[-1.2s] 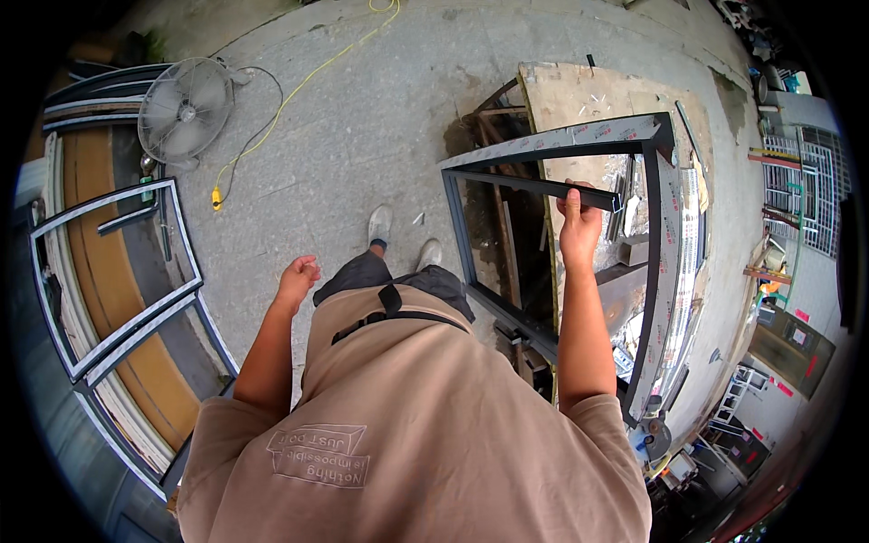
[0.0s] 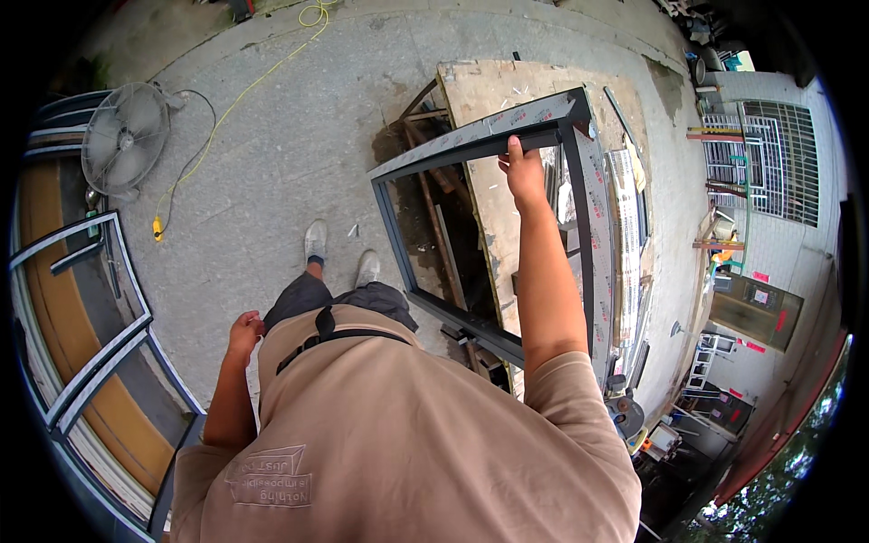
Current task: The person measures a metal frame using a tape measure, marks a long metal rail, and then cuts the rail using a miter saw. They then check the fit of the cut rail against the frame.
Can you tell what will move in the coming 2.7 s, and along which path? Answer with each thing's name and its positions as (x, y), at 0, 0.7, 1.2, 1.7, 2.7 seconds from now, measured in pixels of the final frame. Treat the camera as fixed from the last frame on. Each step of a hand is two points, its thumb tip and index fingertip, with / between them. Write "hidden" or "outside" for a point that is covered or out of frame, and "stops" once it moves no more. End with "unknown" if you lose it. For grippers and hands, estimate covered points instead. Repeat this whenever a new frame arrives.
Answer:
left hand: (258, 318)/(259, 313) (261, 306)/(263, 300) (263, 305)/(265, 299) (257, 307)/(259, 300) (250, 290)/(253, 284)
right hand: (511, 137)/(510, 138) (516, 145)/(515, 151) (512, 134)/(516, 138) (513, 132)/(518, 134) (514, 130)/(528, 132)

